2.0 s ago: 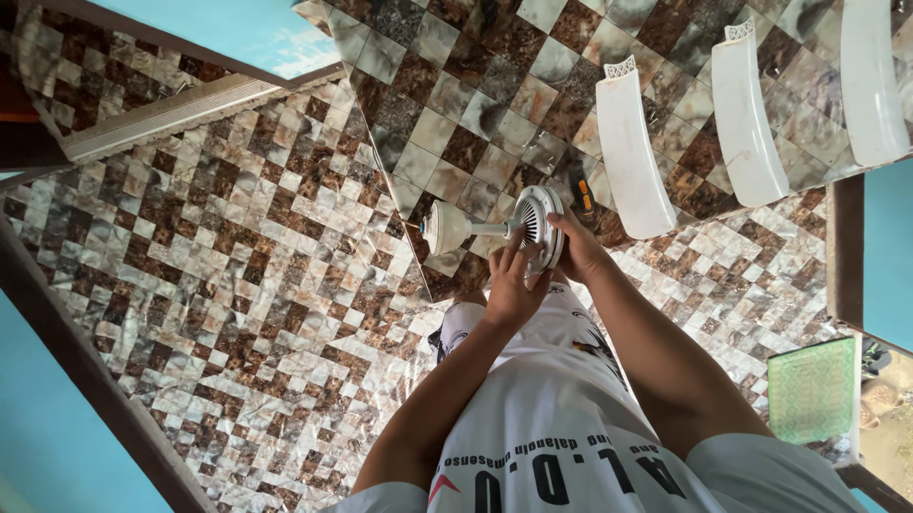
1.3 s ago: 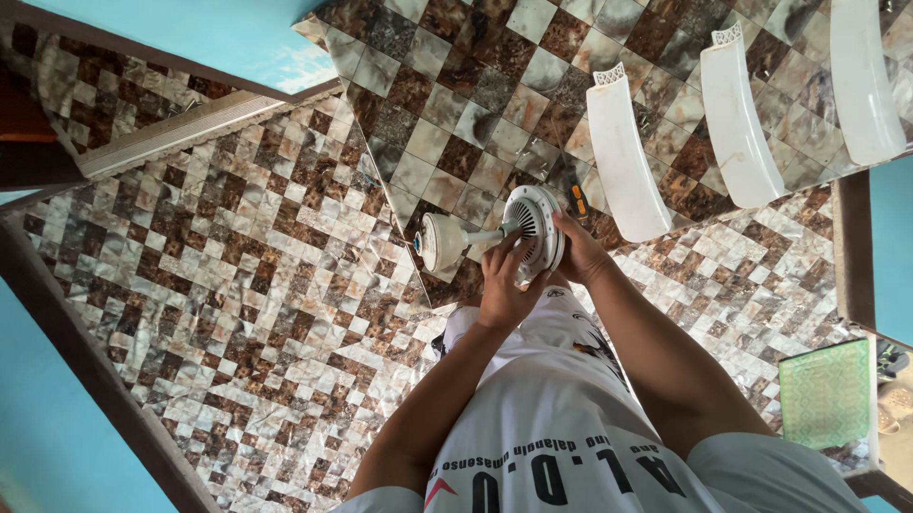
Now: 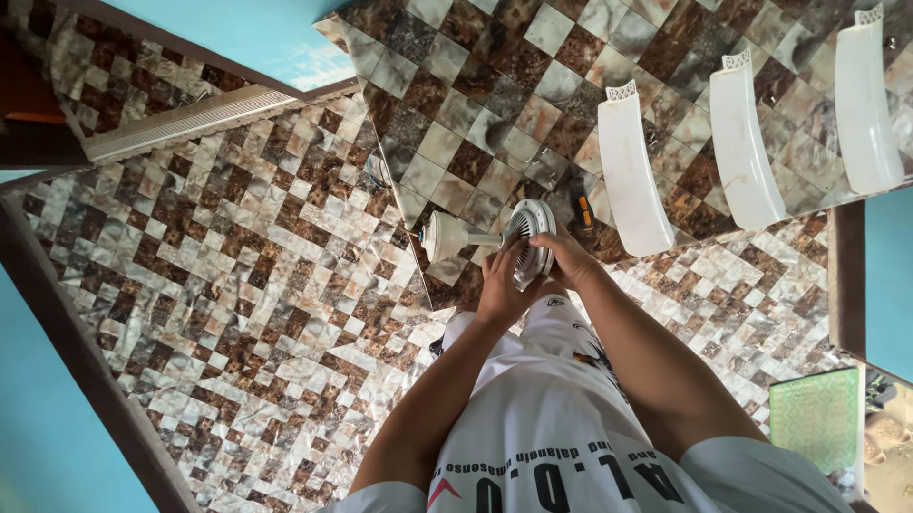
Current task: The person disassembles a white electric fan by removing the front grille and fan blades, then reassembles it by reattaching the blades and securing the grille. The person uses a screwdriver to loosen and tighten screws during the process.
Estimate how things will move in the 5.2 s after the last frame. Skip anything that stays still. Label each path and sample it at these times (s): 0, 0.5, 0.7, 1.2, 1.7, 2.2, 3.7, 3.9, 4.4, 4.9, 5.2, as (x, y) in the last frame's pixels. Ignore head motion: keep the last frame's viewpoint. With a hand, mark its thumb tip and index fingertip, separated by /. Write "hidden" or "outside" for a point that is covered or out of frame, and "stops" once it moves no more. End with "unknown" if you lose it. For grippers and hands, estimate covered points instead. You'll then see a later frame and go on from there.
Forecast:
white fan motor assembly with stem: (518, 239) (518, 230) (515, 228) (513, 231) (510, 224) (541, 254) (541, 254) (541, 254) (541, 254) (541, 254) (539, 234)
thin blue plastic ring: (378, 171) (378, 171) (378, 171) (378, 171) (378, 171) (378, 171) (378, 171) (445, 240) (458, 288) (485, 438) (493, 455)
left hand: (543, 280)/(522, 238) (536, 273)/(521, 231) (535, 267)/(514, 228) (529, 267)/(510, 225) (523, 261)/(496, 216) (487, 263)/(454, 237) (395, 221)/(394, 217) (406, 220)/(404, 216) (390, 245)/(386, 232) (423, 254)/(420, 252) (427, 258)/(424, 249)
right hand: (534, 239)/(530, 209) (530, 227)/(531, 202) (521, 220)/(530, 197) (524, 208)/(544, 191) (536, 210)/(540, 202) (509, 254)/(536, 218) (419, 303)/(416, 289) (413, 312)/(409, 297) (442, 345)/(442, 350) (491, 298)/(492, 275) (490, 255)/(490, 234)

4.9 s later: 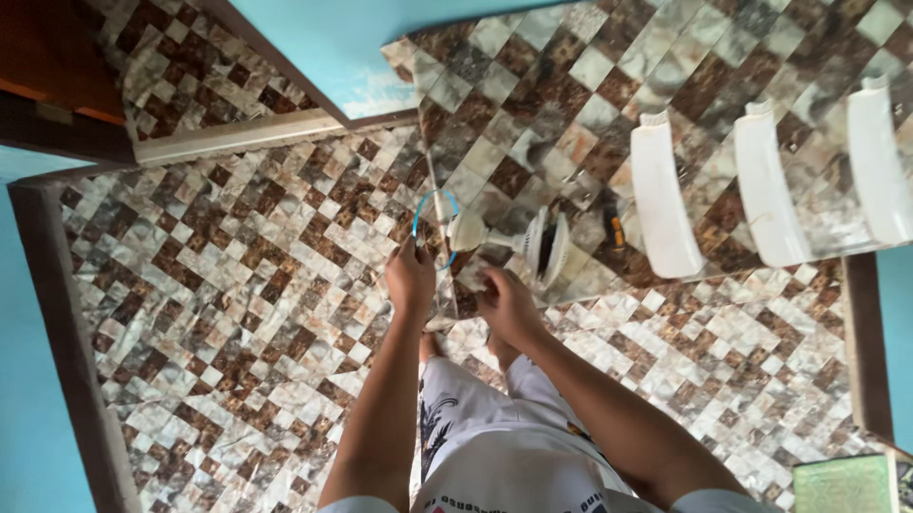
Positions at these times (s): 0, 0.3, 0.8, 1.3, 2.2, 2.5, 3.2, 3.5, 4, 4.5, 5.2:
white fan motor assembly with stem: (532, 244) (536, 246) (535, 245) (516, 242) (464, 263) (455, 272) (456, 277) (467, 274) (473, 287) (498, 283) (507, 292)
thin blue plastic ring: (437, 229) (442, 246) (386, 226) (427, 223) (403, 291) (405, 298) (432, 304) (448, 300) (479, 310) (528, 302) (548, 322)
left hand: (420, 247)/(418, 246) (424, 251)/(422, 244) (438, 268)/(430, 251) (459, 276)/(452, 250) (512, 310)/(478, 290) (505, 305)/(484, 291) (514, 305)/(480, 285) (505, 300)/(481, 283) (475, 293)/(476, 285) (483, 255)/(499, 267) (495, 263)/(513, 272)
right hand: (482, 297)/(484, 274) (485, 258)/(487, 238) (503, 248)/(506, 248) (506, 258)/(505, 254) (467, 249)/(468, 250) (468, 251)/(466, 248) (490, 254)/(482, 244) (496, 240)/(485, 238) (489, 254)/(497, 238) (527, 256)/(530, 239) (517, 283)/(535, 260)

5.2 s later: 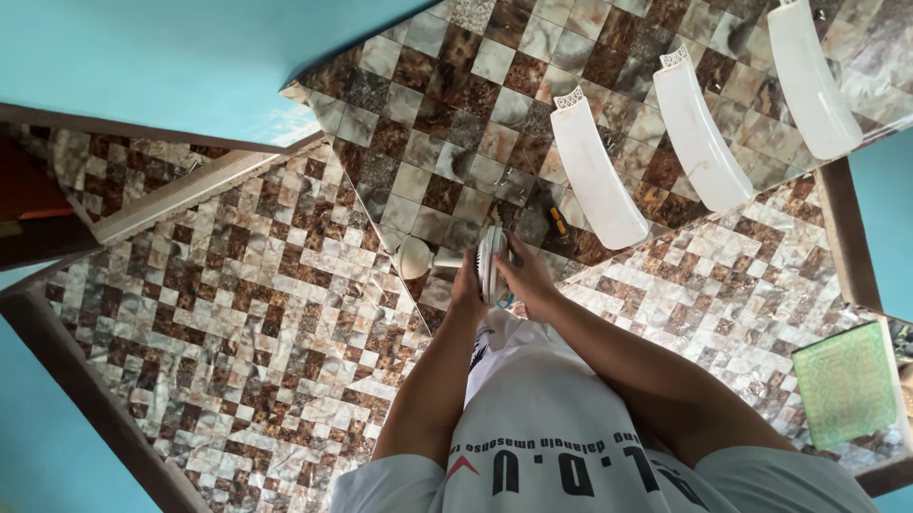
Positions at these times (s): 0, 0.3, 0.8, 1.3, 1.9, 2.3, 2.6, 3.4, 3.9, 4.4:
white fan motor assembly with stem: (481, 264) (479, 263) (492, 251) (514, 242) (520, 237) (518, 249) (519, 240) (536, 238) (529, 240) (559, 266)
thin blue plastic ring: (511, 271) (514, 268) (550, 239) (546, 249) (562, 242) (560, 251) (568, 247) (594, 247) (581, 250) (603, 275)
left hand: (472, 245)/(491, 249) (470, 245)/(495, 239) (482, 237)/(520, 225) (496, 235)/(512, 209) (502, 230)/(505, 197) (502, 241)/(502, 203) (500, 234)/(496, 194) (519, 232)/(510, 193) (514, 232)/(500, 202) (534, 241)/(543, 210)
right hand: (496, 258)/(508, 232) (507, 256)/(511, 229) (546, 244)/(549, 215) (558, 284)/(557, 264) (577, 278)/(574, 251) (579, 286)/(574, 258) (590, 295)/(581, 267) (609, 274)/(607, 233) (592, 282)/(594, 257) (625, 321)/(606, 206)

